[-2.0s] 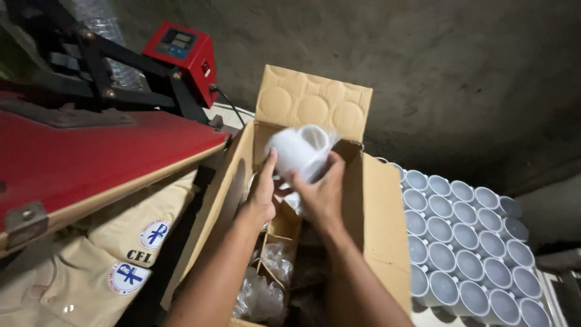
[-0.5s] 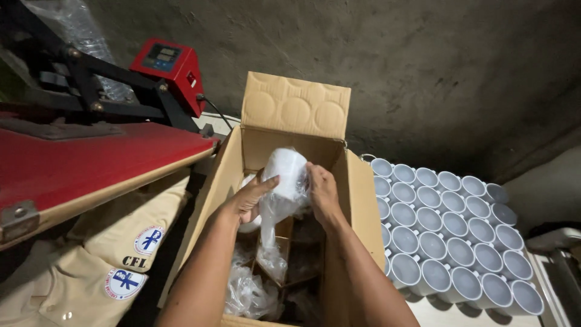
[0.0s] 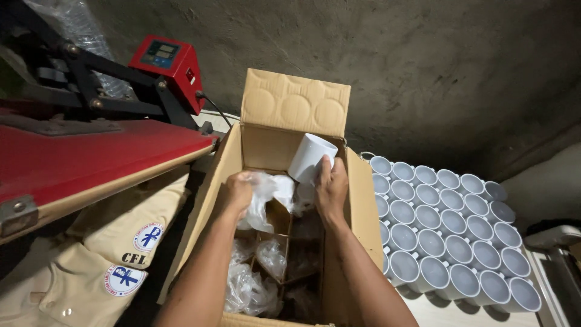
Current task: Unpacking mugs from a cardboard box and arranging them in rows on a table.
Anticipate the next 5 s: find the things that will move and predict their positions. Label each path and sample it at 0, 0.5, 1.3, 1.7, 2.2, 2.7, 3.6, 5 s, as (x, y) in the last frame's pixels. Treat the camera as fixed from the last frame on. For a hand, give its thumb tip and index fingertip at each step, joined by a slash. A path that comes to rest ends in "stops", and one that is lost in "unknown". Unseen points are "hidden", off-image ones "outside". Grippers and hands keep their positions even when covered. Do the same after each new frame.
white ceramic mug: (311, 159) (310, 162) (346, 182) (487, 301) (446, 322) (426, 319) (415, 304) hidden
clear plastic bag: (260, 200) (282, 212) (277, 223) stops
left hand: (251, 185)/(258, 175) (272, 217)/(270, 211) (303, 179)/(303, 168) outside/(493, 252) outside/(435, 296) outside/(421, 298) outside/(399, 293) (251, 161)/(252, 161)
right hand: (325, 157)/(321, 171) (321, 159)/(320, 168) (384, 187)/(375, 195) (542, 309)/(515, 310) outside/(461, 302) outside/(436, 302) outside/(428, 286) (242, 208)/(243, 194)

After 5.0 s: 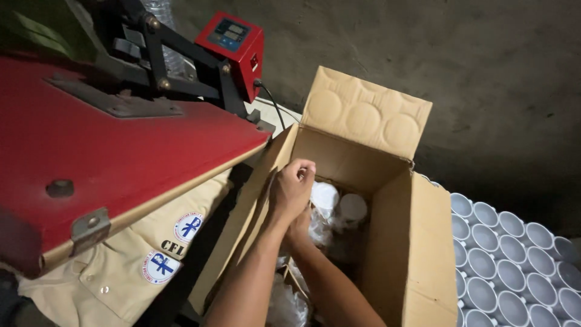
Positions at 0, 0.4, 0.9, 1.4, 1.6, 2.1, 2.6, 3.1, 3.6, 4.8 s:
white ceramic mug: hidden (304, 198) (307, 201) (305, 221) (305, 231) (311, 176) (296, 163) (298, 164) (299, 165) (320, 181)
clear plastic bag: hidden hidden (305, 202) (307, 216) (312, 223) (321, 160) (303, 143) (305, 145) (308, 146) (335, 163)
left hand: (313, 167)/(312, 166) (307, 162)/(306, 157) (304, 195)/(293, 189) (309, 222)/(299, 202) (310, 226)/(300, 205) (298, 178)/(298, 166) (276, 165)/(287, 159) (280, 164)/(290, 161) (283, 166)/(291, 162) (284, 167)/(324, 152)
right hand: (282, 205)/(284, 191) (297, 213)/(311, 188) (299, 215)/(319, 185) (313, 232)/(316, 197) (336, 206)/(335, 189) (328, 204)/(326, 190) (317, 199)/(313, 193) (309, 204)/(296, 193) (300, 204)/(295, 191) (372, 176)/(370, 174)

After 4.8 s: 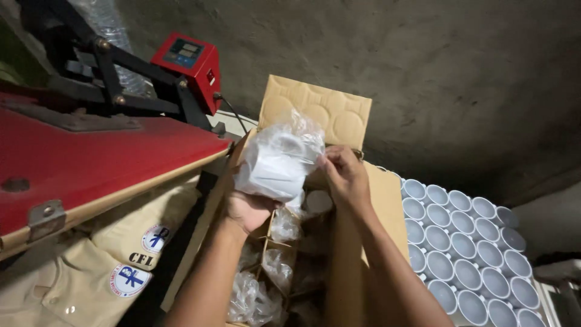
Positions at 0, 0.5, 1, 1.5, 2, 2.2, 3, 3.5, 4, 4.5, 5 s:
white ceramic mug: (272, 169) (274, 181) (280, 186) (296, 183) (309, 175) (309, 177) (436, 242) outside outside outside outside
clear plastic bag: (285, 153) (278, 179) (280, 188) (282, 193) (262, 217) (254, 212) (260, 223) (263, 230) stops
left hand: (239, 158)/(275, 144) (243, 167)/(278, 157) (252, 172)/(268, 171) (262, 172)/(258, 171) (260, 210)/(260, 204) (254, 237)/(253, 227) (342, 205)/(345, 192) outside outside outside/(452, 312) outside
right hand: (321, 162)/(319, 161) (309, 215)/(304, 205) (298, 171)/(292, 172) (322, 169)/(316, 175) (325, 166)/(318, 175) (325, 165)/(317, 175) (496, 239)/(471, 241) outside outside outside outside

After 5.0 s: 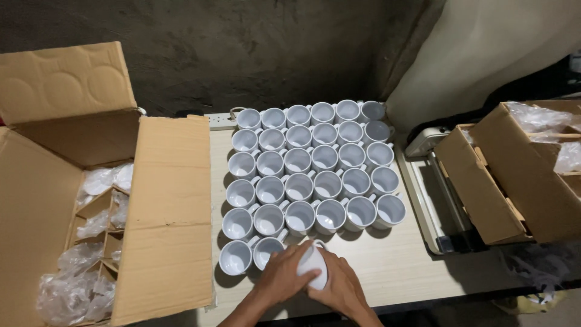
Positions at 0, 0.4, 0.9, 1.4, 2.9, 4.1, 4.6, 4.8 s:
white ceramic mug: (312, 265) (318, 266) (302, 256) (296, 253) (296, 252) (288, 253) stops
white ceramic mug: (133, 176) (133, 176) (133, 176) (133, 176) (133, 176) (133, 176) (173, 171) (183, 170)
left hand: (317, 274)/(309, 240) (297, 244)/(307, 251) (286, 263)/(282, 235) (287, 268)/(284, 235) (260, 274)/(231, 259) (80, 191)/(78, 185) (47, 173)/(49, 172) (51, 169)/(52, 168)
right hand: (310, 288)/(320, 248) (308, 290)/(335, 240) (301, 281)/(303, 232) (296, 275)/(296, 238) (291, 272)/(304, 243) (193, 202)/(192, 190) (163, 148)/(164, 145) (165, 178)/(171, 164)

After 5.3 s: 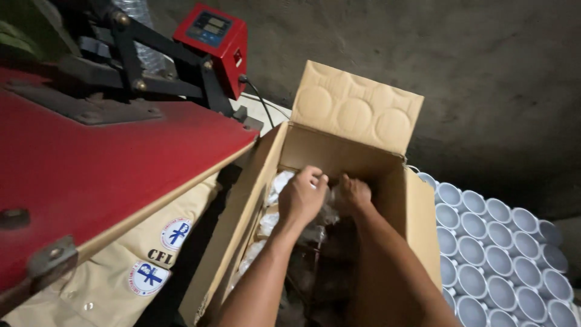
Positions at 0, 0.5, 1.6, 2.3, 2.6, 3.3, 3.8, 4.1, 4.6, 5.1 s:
white ceramic mug: (338, 198) (336, 167) (318, 186) (337, 192) (358, 181) (387, 187) (430, 241) outside outside outside
clear plastic bag: (334, 203) (347, 173) (324, 196) (319, 201) (334, 236) hidden hidden hidden hidden hidden
left hand: (328, 179)/(320, 177) (302, 164)/(326, 162) (294, 168)/(308, 166) (290, 170)/(296, 175) (342, 232)/(338, 203) (362, 186)/(354, 178) (436, 213)/(439, 202) outside outside outside
right hand: (339, 191)/(344, 177) (360, 179)/(342, 171) (350, 187)/(341, 195) (382, 181)/(368, 191) (391, 183)/(375, 190) (408, 190)/(401, 192) (499, 245)/(478, 255) outside outside outside

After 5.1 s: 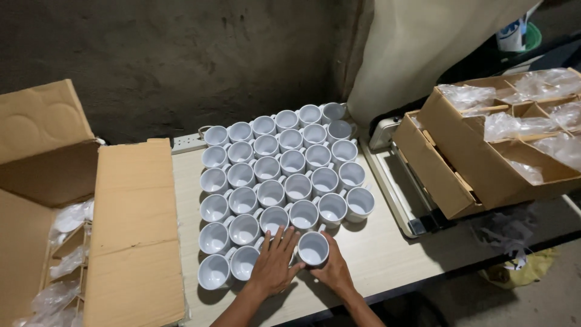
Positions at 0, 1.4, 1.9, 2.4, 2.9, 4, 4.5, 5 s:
white ceramic mug: (93, 207) (93, 207) (117, 203) (122, 195) (2, 197) outside outside outside
clear plastic bag: (93, 210) (93, 210) (116, 204) (69, 201) outside outside outside outside
left hand: (304, 264)/(296, 234) (25, 215)/(28, 212) (18, 204)/(20, 202) (18, 197)/(23, 196) outside/(25, 191) outside outside outside/(10, 199)
right hand: (307, 269)/(323, 232) (36, 218)/(33, 211) (114, 202)/(117, 186) (120, 196)/(122, 182) (8, 218)/(7, 168) outside/(8, 193) (6, 196)/(16, 194) (4, 204)/(22, 205)

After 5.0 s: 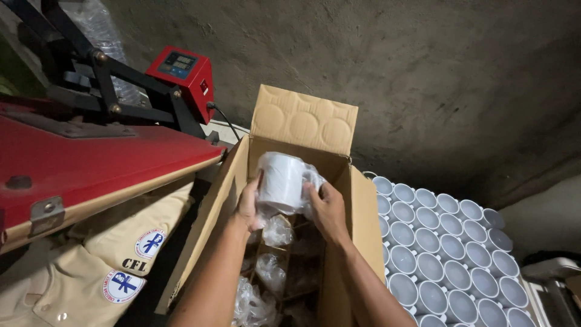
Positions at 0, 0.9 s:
white ceramic mug: (282, 183) (311, 185)
clear plastic bag: (290, 188) (300, 224)
left hand: (258, 170)/(281, 174) (284, 215)/(274, 190)
right hand: (310, 184)/(309, 189) (328, 181)/(322, 196)

